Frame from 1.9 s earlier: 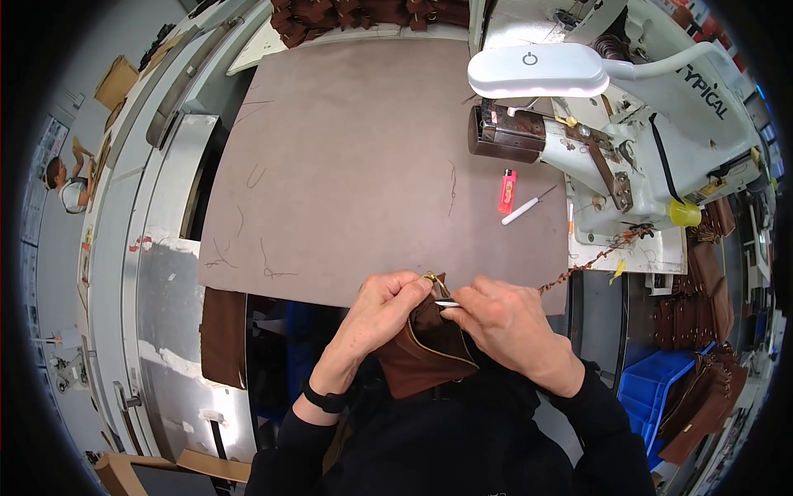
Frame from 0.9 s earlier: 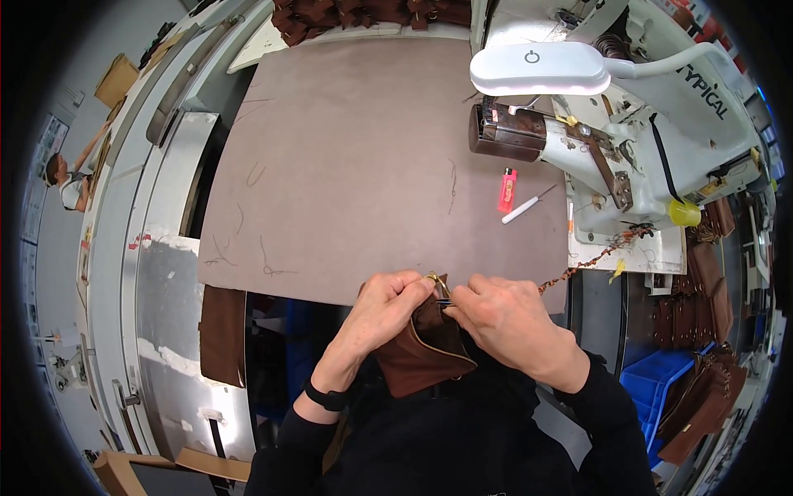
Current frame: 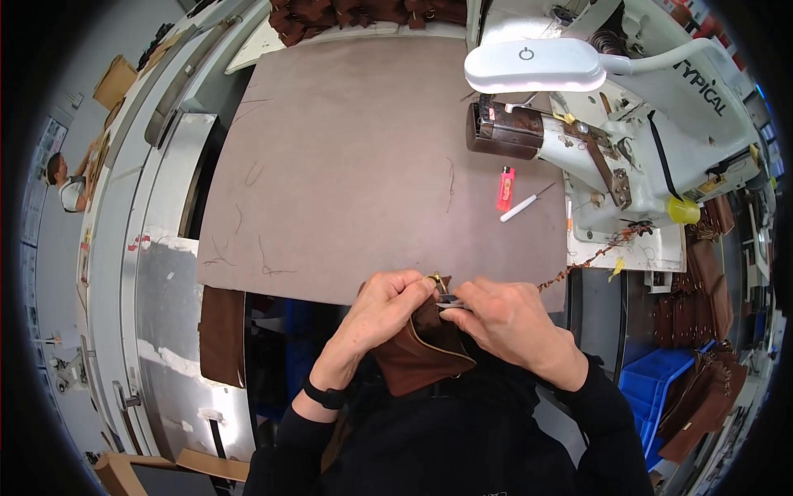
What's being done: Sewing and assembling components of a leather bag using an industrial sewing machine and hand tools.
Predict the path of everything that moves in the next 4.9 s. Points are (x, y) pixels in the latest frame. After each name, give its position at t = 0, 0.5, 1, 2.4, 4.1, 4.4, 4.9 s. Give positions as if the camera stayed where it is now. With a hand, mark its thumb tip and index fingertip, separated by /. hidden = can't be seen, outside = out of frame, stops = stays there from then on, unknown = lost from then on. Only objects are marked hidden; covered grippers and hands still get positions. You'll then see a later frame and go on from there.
metal thread snips on a cord: (454, 303) (450, 303) (444, 307) (455, 312) (441, 334) (443, 333) (455, 333)
left hand: (426, 281)/(429, 301) (432, 283)/(428, 303) (429, 286)/(427, 307) (414, 293)/(424, 307) (407, 341)/(416, 331) (409, 341)/(419, 330) (414, 340)/(424, 328)
right hand: (452, 316)/(469, 304) (457, 311)/(471, 305) (456, 309)/(462, 303) (435, 327)/(444, 326) (430, 343)/(442, 322) (431, 342)/(444, 322) (438, 336)/(447, 319)

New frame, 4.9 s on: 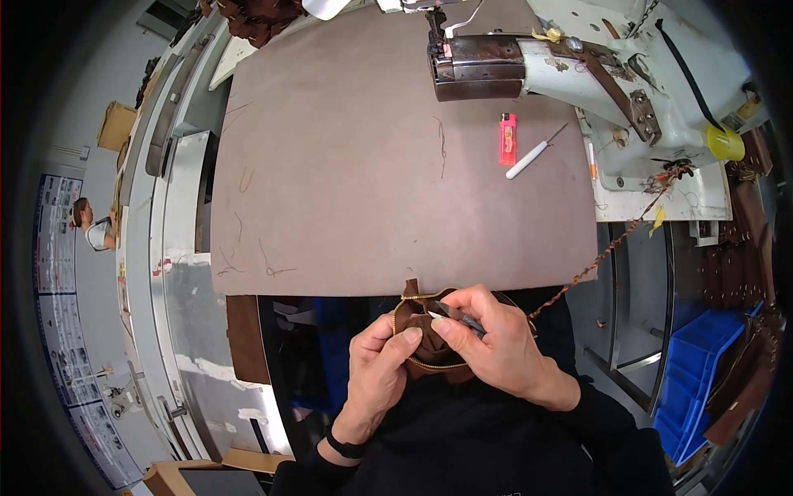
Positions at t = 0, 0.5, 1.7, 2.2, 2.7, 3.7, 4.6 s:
brown zippered bag: (431, 345) (431, 346) (448, 347) (450, 348) (455, 345) stops
metal thread snips on a cord: (460, 320) (456, 332) (455, 328) (453, 329) (484, 305) (499, 326) (497, 321)
left hand: (412, 332)/(424, 317) (415, 333)/(427, 322) (427, 335)/(441, 323) (431, 334)/(445, 324) (433, 332)/(448, 327) (433, 341)/(443, 326) (437, 339)/(446, 326)
right hand: (439, 326)/(450, 304) (441, 340)/(452, 313) (461, 338)/(472, 323) (460, 338)/(472, 324) (470, 321)/(480, 300) (466, 335)/(478, 339) (469, 327)/(481, 339)

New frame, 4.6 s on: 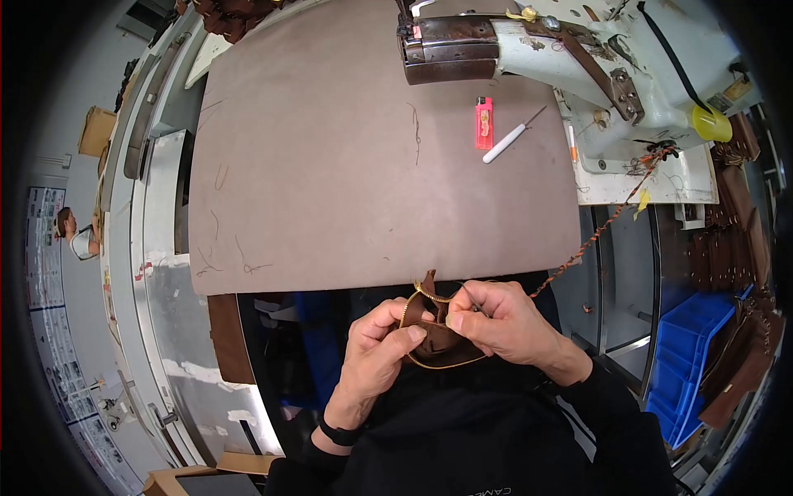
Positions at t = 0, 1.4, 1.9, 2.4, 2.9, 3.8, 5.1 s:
brown zippered bag: (440, 340) (417, 332) (359, 206) (339, 195) (353, 287) (406, 352) (415, 359)
metal thread snips on a cord: (478, 309) (479, 292) (492, 307) (483, 260) (458, 241) (459, 286) (442, 304)
left hand: (417, 330)/(426, 316) (376, 324)/(372, 304) (425, 289)/(420, 244) (387, 287)/(407, 198) (406, 264)/(381, 256) (409, 322)/(413, 306) (414, 315)/(414, 306)
right hand: (450, 316)/(464, 329) (451, 301)/(454, 317) (444, 307)/(446, 259) (447, 255)/(442, 242) (432, 246)/(418, 249) (436, 308)/(457, 271) (441, 314)/(457, 306)

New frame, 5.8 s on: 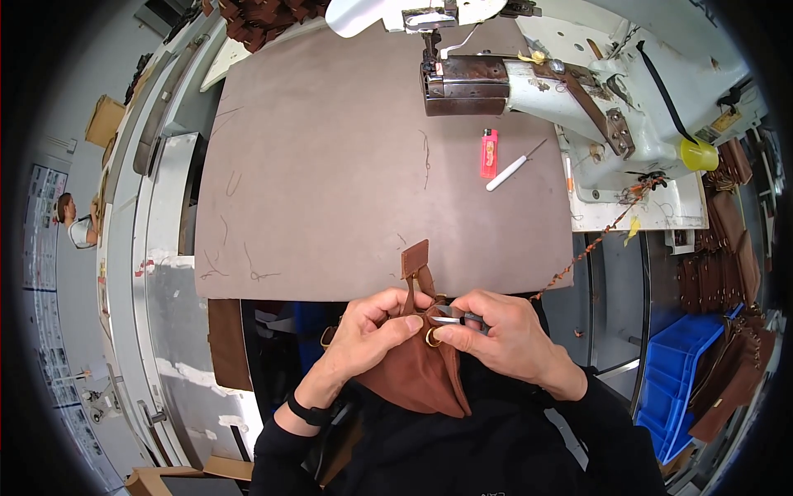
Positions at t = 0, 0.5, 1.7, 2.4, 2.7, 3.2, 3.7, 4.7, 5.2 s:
brown zippered bag: (415, 366) (398, 369) (392, 381) (393, 385) (396, 382) (396, 376) (403, 379) stops
metal thread snips on a cord: (462, 319) (431, 315) (427, 335) (432, 333) (439, 333) (450, 332) (450, 334) (458, 319) (467, 333)
left hand: (415, 316)/(426, 307) (399, 321)/(398, 323) (401, 332)/(399, 330) (409, 328)/(409, 333) (407, 317)/(410, 323) (405, 306)/(413, 321) (419, 308)/(424, 323) (425, 306)/(432, 319) (420, 301)/(430, 303)
right hand: (441, 335)/(453, 307) (420, 334)/(417, 322) (416, 347)/(416, 346) (422, 345)/(425, 342) unknown

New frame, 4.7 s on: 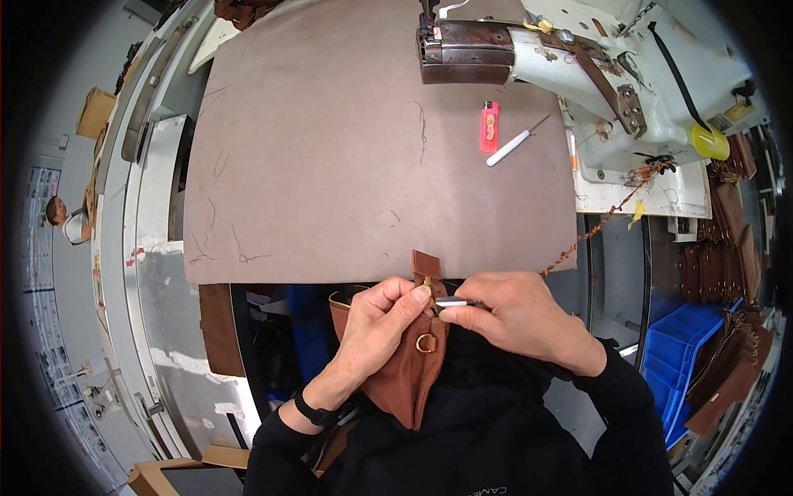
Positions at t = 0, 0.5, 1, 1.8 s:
brown zippered bag: (401, 366) (402, 366) (387, 366) (387, 372)
metal thread snips on a cord: (456, 303) (466, 317) (500, 282) (453, 335)
left hand: (421, 289)/(429, 302) (416, 283)/(427, 285) (426, 335)/(418, 325) (420, 356)/(418, 339)
right hand: (446, 322)/(462, 308) (432, 319)/(439, 315) (474, 279)/(467, 276) (432, 347)/(441, 348)

